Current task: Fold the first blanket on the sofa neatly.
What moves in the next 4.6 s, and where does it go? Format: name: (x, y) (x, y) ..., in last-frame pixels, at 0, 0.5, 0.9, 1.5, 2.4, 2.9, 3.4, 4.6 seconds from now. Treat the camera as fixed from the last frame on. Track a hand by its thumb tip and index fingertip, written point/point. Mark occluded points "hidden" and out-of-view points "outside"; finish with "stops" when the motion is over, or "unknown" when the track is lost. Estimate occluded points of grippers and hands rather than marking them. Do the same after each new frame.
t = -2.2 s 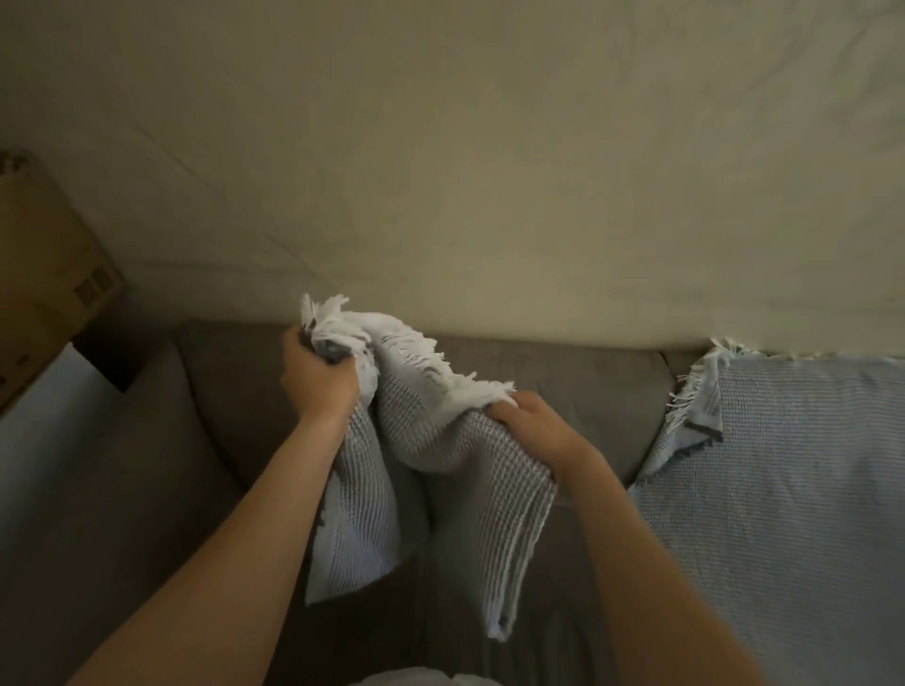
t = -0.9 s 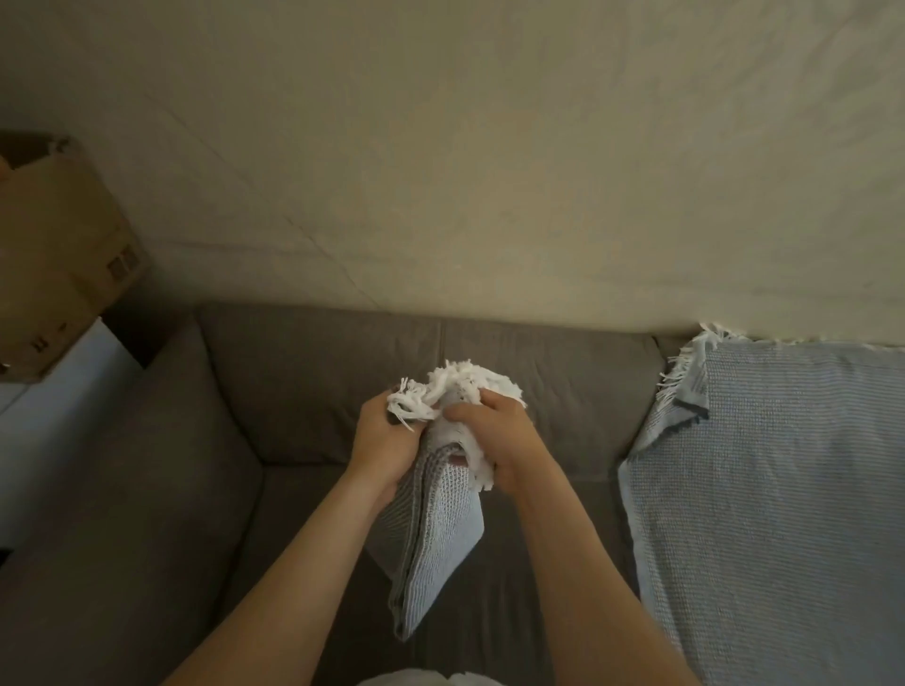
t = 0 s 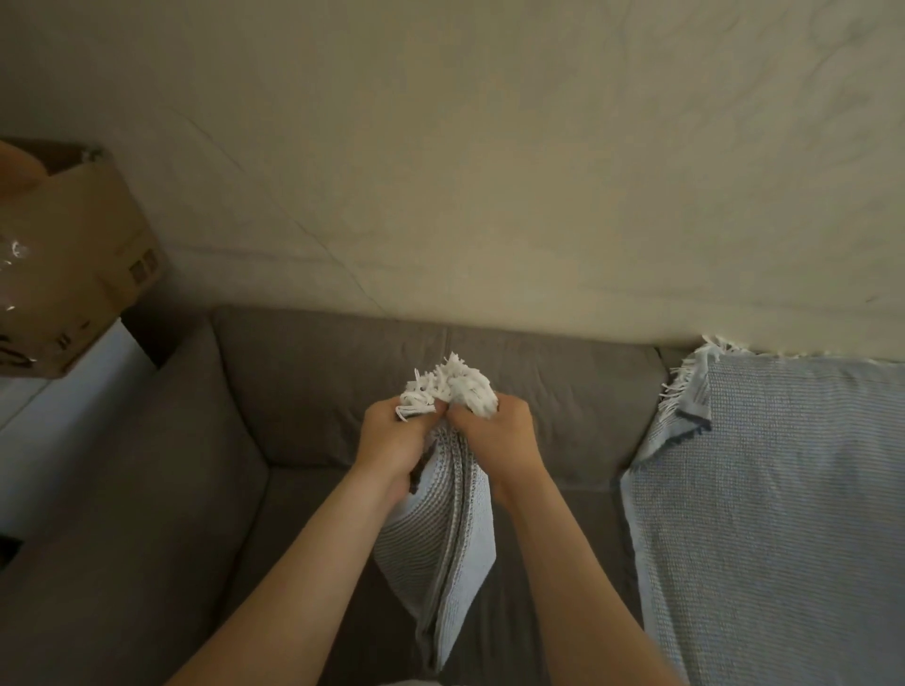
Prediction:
grey woven fringed blanket: (443, 509) (434, 505) (435, 513) (439, 482) (453, 473) (421, 449) (453, 488) (415, 436)
left hand: (446, 404)/(450, 398) (428, 379)/(434, 375) (426, 397)/(446, 390) (451, 388)/(471, 388) (456, 424)/(438, 431) (449, 405)/(448, 390) (446, 386)/(446, 399) (415, 319)/(426, 318)
right hand: (454, 411)/(454, 415) (472, 409)/(457, 412) (440, 402)/(428, 384) (462, 395)/(461, 391) (499, 366)/(479, 342) (481, 368)/(484, 340) (459, 403)/(472, 369) (463, 440)/(464, 422)

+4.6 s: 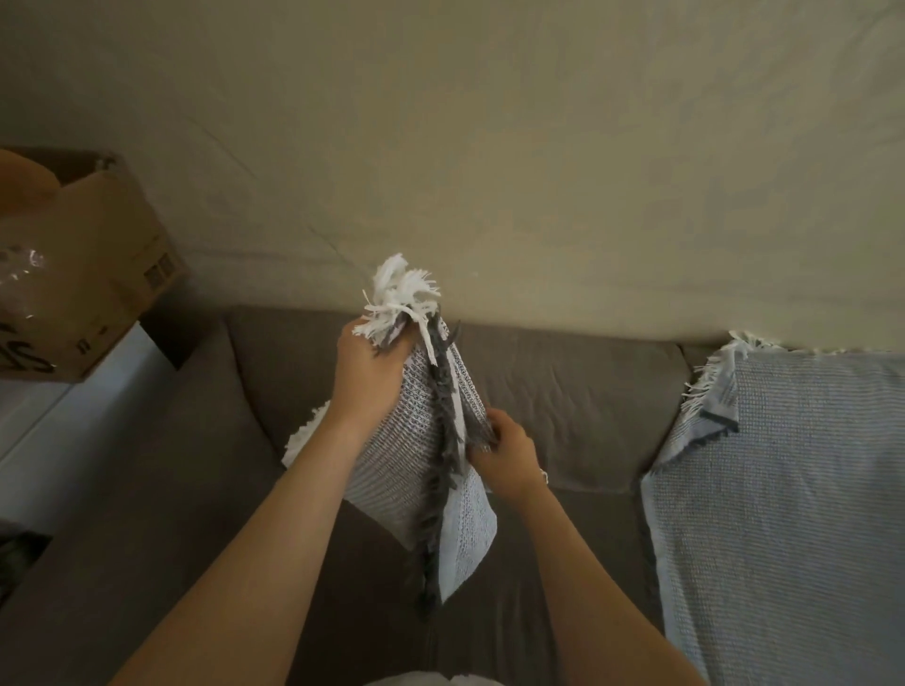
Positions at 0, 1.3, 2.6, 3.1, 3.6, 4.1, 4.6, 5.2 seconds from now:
grey woven fringed blanket: (417, 446) (414, 455) (466, 470) (514, 480) (506, 498) (484, 482) (474, 471) (445, 489)
left hand: (414, 326)/(425, 325) (432, 305)/(421, 303) (367, 344)/(353, 346) (365, 473)/(379, 450) (508, 454)/(488, 423) (452, 437)/(474, 385) (441, 437)/(456, 435) (399, 382)/(422, 380)
right hand: (470, 448)/(470, 429) (442, 470)/(461, 423) (552, 442)/(553, 449) (520, 405)/(522, 397) (497, 413)/(485, 399) (513, 405)/(495, 389) (521, 400)/(512, 389) (522, 452)/(505, 417)

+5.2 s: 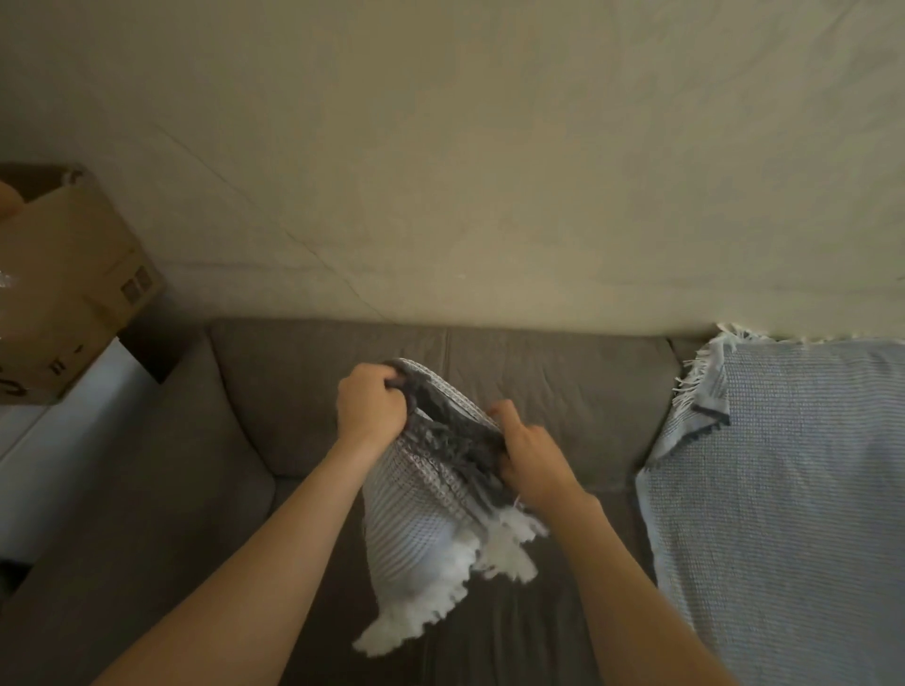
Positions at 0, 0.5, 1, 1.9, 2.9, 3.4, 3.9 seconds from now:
grey woven fringed blanket: (431, 502) (428, 481) (418, 486) (445, 489) (455, 505) (475, 460) (436, 485)
left hand: (379, 394)/(405, 391) (363, 399)/(385, 378) (358, 409)/(378, 394) (400, 429)/(357, 374) (429, 442)/(422, 399) (414, 472)/(412, 424) (342, 433)/(355, 443)
right hand: (510, 459)/(491, 424) (467, 454)/(462, 459) (455, 481)/(460, 469) (499, 445)/(495, 439) (477, 405)/(458, 389) (514, 339)/(527, 367) (492, 423)/(496, 406)

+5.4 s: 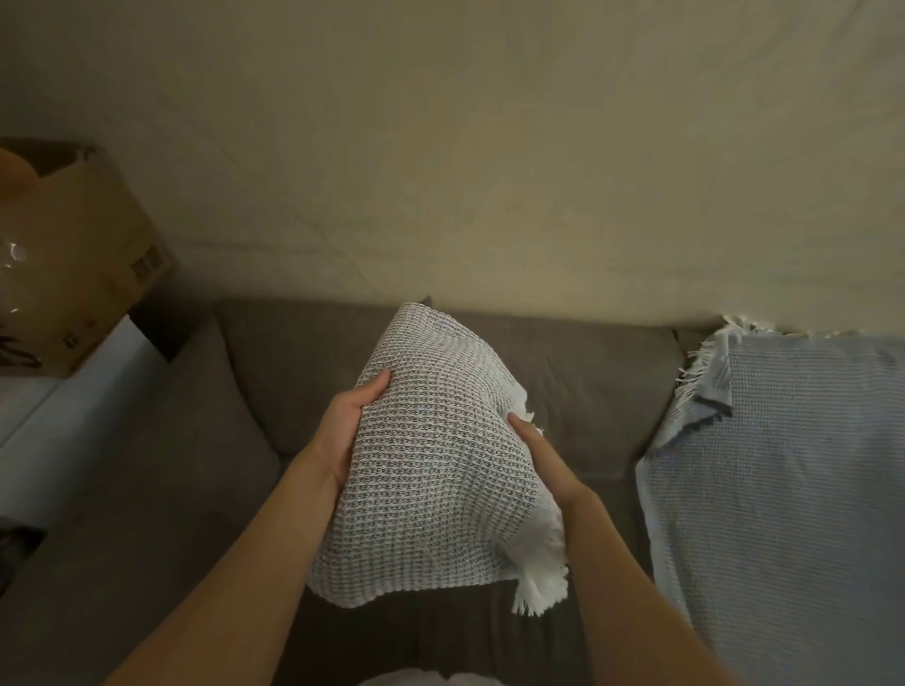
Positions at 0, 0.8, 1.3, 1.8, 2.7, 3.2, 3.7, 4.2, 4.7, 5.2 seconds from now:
grey woven fringed blanket: (436, 467) (447, 471) (412, 466) (466, 460) (455, 448) (442, 495) (442, 487) (438, 510) (401, 496) (426, 484)
left hand: (396, 378)/(422, 384) (375, 402)/(363, 382) (422, 384)/(430, 378) (439, 472)/(423, 406) (414, 447)/(447, 438) (408, 459)/(427, 470) (426, 452)/(442, 433) (451, 464)/(445, 396) (426, 448)/(399, 425) (434, 454)/(404, 408)
right hand: (513, 415)/(505, 432) (488, 434)/(535, 390) (419, 477)/(430, 374) (452, 421)/(486, 370) (514, 408)/(522, 412) (535, 413)/(566, 408) (446, 420)/(465, 428) (428, 418)/(443, 396) (445, 450)/(455, 437) (456, 460)/(463, 441)

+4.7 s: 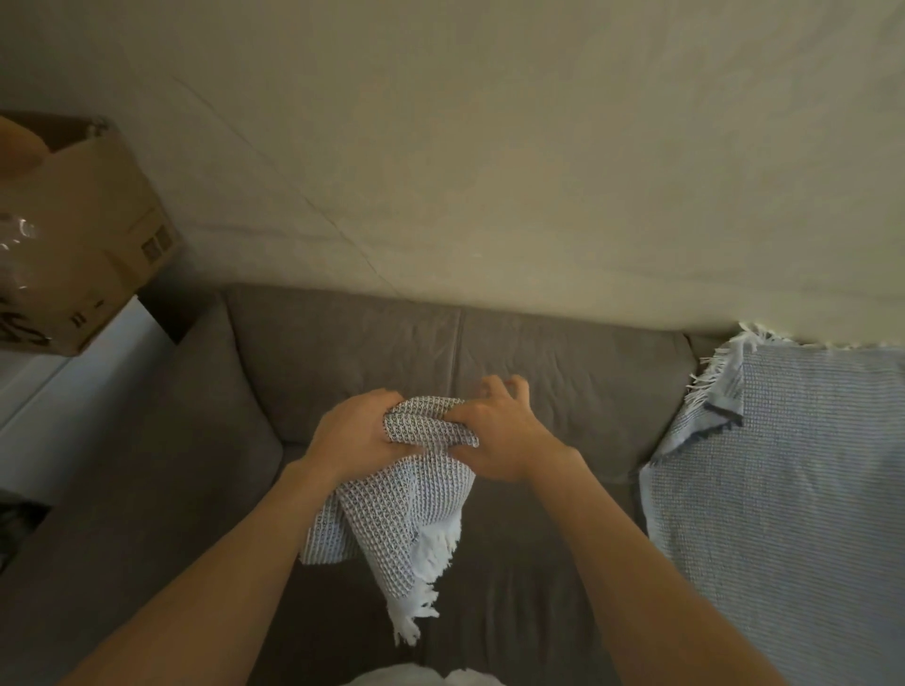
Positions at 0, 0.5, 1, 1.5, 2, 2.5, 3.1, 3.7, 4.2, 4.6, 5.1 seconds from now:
grey woven fringed blanket: (403, 495) (429, 484) (477, 502) (466, 477) (480, 398) (505, 392) (530, 417) (449, 440) (253, 421) (129, 422) (105, 425)
left hand: (431, 447)/(404, 422) (438, 454)/(409, 405) (455, 494)/(442, 424) (435, 442)/(438, 410) (480, 413)/(438, 386) (467, 391)/(468, 385) (489, 376)/(469, 383) (422, 419)/(415, 405) (230, 403)/(217, 381) (103, 411)/(73, 412) (109, 447)/(102, 402)
right hand: (450, 450)/(460, 437) (461, 462)/(468, 442) (480, 461)/(485, 426) (485, 468)/(468, 391) (489, 386)/(514, 345) (547, 351)/(521, 343) (612, 374)/(578, 361) (479, 397)/(465, 402) (266, 415)/(294, 390) (130, 431)/(178, 415) (102, 432)/(127, 377)

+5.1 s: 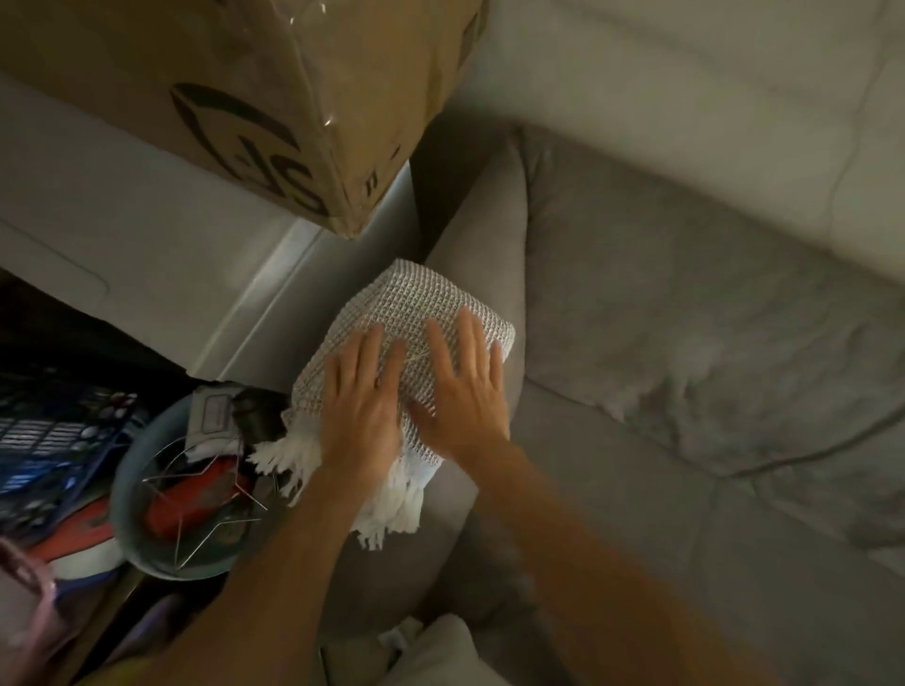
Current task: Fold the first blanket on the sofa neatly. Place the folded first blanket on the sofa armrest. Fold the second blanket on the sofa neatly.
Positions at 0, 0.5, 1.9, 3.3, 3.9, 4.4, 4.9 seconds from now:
left hand: (398, 409)/(394, 339) (443, 434)/(379, 330) outside outside outside outside outside
right hand: (399, 397)/(438, 317) (400, 375)/(425, 320) outside outside outside outside outside

